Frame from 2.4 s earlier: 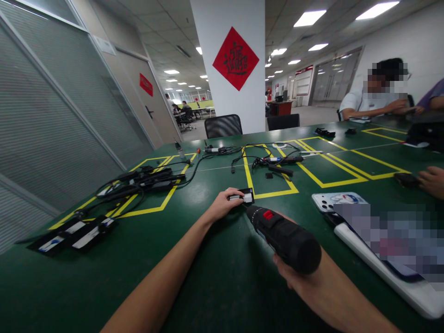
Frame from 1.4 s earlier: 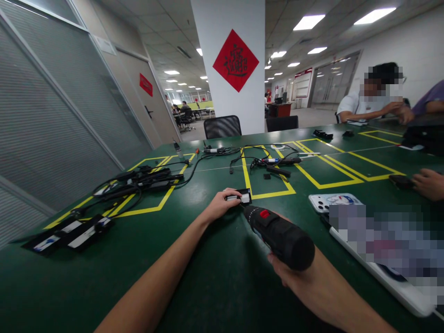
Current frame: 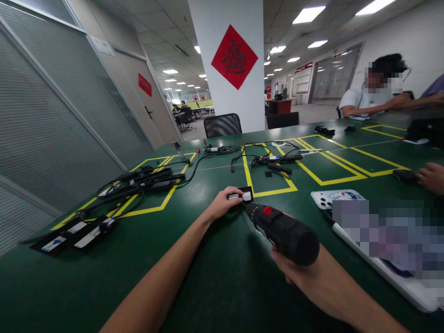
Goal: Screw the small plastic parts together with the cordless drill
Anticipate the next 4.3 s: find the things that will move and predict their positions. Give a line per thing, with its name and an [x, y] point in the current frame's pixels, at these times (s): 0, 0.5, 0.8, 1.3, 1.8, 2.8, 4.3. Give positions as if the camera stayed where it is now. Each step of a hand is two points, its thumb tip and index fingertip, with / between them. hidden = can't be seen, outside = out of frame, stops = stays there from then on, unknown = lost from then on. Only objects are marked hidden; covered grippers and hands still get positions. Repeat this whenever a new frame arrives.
black cordless drill: [284, 235] [283, 237] [286, 234] [287, 237] [285, 237] [293, 229] [253, 261]
right hand: [281, 251]/[273, 223] [280, 258]/[273, 219] [278, 249]/[273, 220] [275, 252]/[271, 215] [276, 250]/[272, 228] [280, 247]/[293, 271] [243, 200]/[244, 189]

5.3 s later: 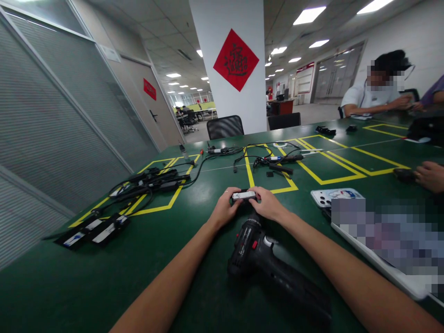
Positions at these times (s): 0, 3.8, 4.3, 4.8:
small black and white plastic part: [243, 195] hidden hidden [92, 262]
right hand: [249, 196]/[249, 191] [261, 191]/[263, 188] [254, 181]/[253, 178] [241, 195]/[236, 192]

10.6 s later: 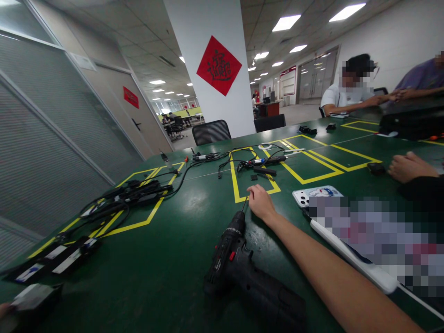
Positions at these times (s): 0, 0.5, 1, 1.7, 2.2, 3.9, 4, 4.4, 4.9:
black cordless drill: [232, 263] [232, 263] [232, 263] [232, 263] [232, 263] [232, 263] [232, 263] [232, 263] [247, 244]
small black and white plastic part: [33, 302] hidden hidden [225, 202] [224, 204] [227, 202] [227, 202] [227, 202] [222, 201]

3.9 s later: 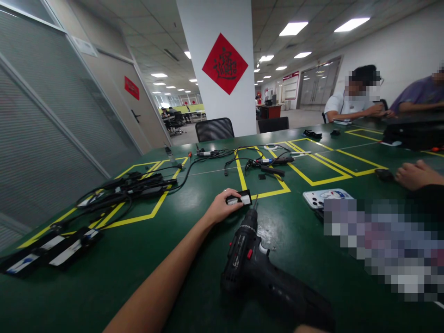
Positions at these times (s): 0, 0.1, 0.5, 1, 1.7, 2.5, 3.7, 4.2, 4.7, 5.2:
black cordless drill: [249, 260] [249, 260] [249, 260] [269, 241] [300, 217] [298, 220] [299, 220] [299, 223] [294, 226] [285, 222]

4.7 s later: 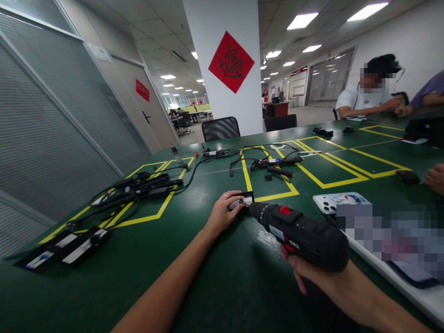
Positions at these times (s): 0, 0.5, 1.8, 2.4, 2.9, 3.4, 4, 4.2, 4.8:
black cordless drill: [304, 237] [294, 232] [293, 228] [290, 228] [282, 223] stops
right hand: [290, 257]/[286, 263] [282, 251]/[281, 256] [281, 249]/[282, 257] [279, 246]/[281, 256] [273, 246]/[275, 255] [278, 244]/[282, 262] [277, 246]/[282, 263] [276, 247]/[269, 244] [280, 246]/[269, 230]

